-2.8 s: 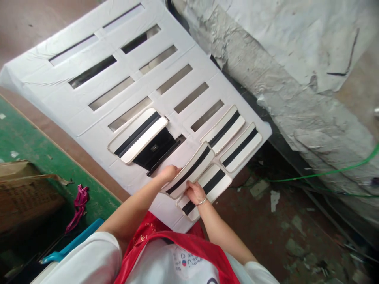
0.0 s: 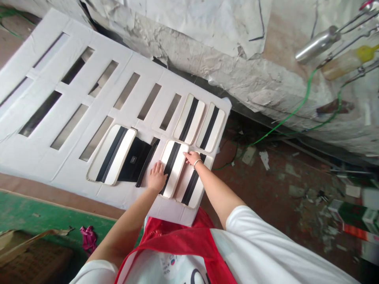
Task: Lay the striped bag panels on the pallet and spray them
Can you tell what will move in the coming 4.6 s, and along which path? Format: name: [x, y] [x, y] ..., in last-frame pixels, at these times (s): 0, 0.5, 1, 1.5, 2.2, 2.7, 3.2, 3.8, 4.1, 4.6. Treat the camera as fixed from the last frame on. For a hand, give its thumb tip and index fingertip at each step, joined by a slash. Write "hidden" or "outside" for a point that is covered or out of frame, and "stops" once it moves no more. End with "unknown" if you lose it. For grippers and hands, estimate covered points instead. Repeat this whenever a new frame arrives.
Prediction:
black-striped white bag panel: [113, 155] [113, 155] [113, 155] [113, 155] [110, 150] [134, 144] [140, 149] [155, 155] [141, 148] [139, 146]
left hand: [164, 174]/[163, 164] [174, 179]/[172, 166] [174, 180]/[174, 168] [162, 169]/[159, 160] [103, 155]/[94, 151] [127, 144]/[127, 147] unknown
right hand: [183, 153]/[185, 157] [183, 154]/[185, 157] [190, 132]/[192, 123] [187, 131]/[191, 122] [139, 161]/[143, 156] [147, 158]/[148, 157] [158, 147]/[153, 150] [164, 154]/[167, 155] [152, 146]/[154, 146] [150, 151]/[154, 148]

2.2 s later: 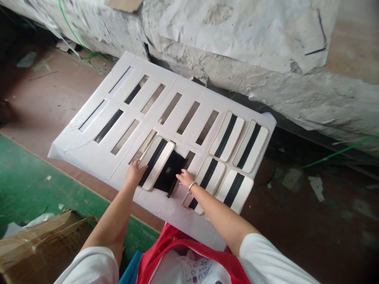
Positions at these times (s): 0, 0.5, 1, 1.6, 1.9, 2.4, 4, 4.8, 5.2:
black-striped white bag panel: [154, 163] [176, 161] [181, 165] [197, 174] [184, 165] [181, 162] [185, 165] stops
left hand: [148, 166]/[141, 162] [172, 161]/[170, 163] unknown
right hand: [176, 176]/[179, 170] [184, 173]/[184, 172] [197, 165]/[190, 167] [204, 173]/[204, 174] [192, 164]/[193, 164] [189, 168]/[192, 165] [186, 173]/[184, 175] [200, 167]/[200, 166] [197, 146]/[199, 143]

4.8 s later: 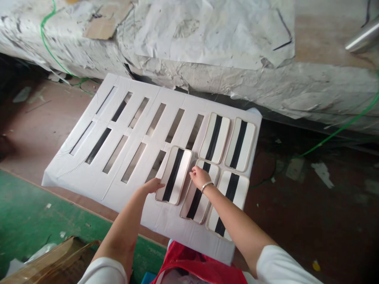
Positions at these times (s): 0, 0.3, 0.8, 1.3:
left hand: [166, 187]/[161, 188] [165, 187]/[159, 188] [160, 182]/[160, 188] [171, 190]/[171, 181]
right hand: [190, 173]/[190, 172] [186, 152]/[187, 149] [189, 157]/[191, 156] [187, 156]/[188, 152]

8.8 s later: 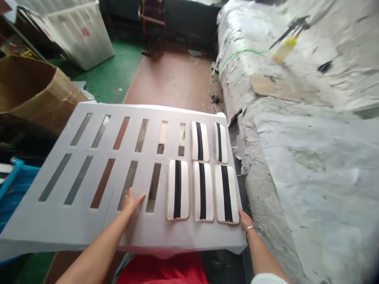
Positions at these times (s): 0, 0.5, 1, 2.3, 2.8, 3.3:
white slotted pallet: [139, 170] [144, 166] [150, 164] [150, 164] [145, 160] [147, 163]
left hand: [143, 194]/[132, 188] [152, 191]/[141, 180] [183, 199]/[184, 186] [144, 192]/[137, 183] [143, 195]/[131, 190] [143, 194]/[133, 189]

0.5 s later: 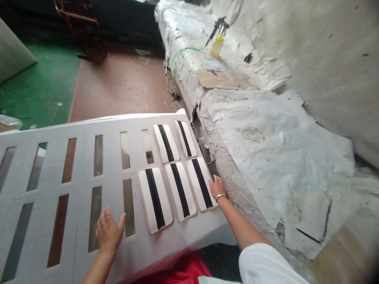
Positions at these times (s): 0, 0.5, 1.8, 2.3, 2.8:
white slotted pallet: [104, 189] [113, 184] [113, 184] [105, 182] [109, 183]
left hand: [124, 211]/[107, 205] [163, 204]/[162, 190] [115, 216]/[104, 210] [117, 218]/[101, 219] [117, 218]/[103, 217]
right hand: [211, 180]/[214, 175] [181, 157]/[183, 149] [178, 178]/[178, 170] [212, 184]/[214, 187] [213, 183]/[216, 184]

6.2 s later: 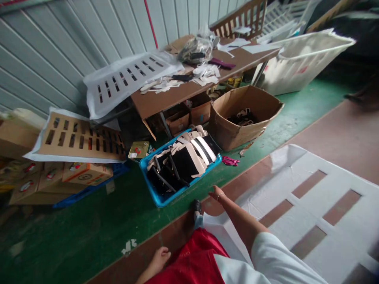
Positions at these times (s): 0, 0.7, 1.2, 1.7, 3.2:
stack of striped bag panels: [182, 163] [185, 155] [185, 155] [180, 138] [194, 132]
right hand: [209, 193]/[212, 187] [197, 165]/[203, 161] [193, 167]/[196, 165] [188, 153]/[190, 151] [190, 164]/[191, 163]

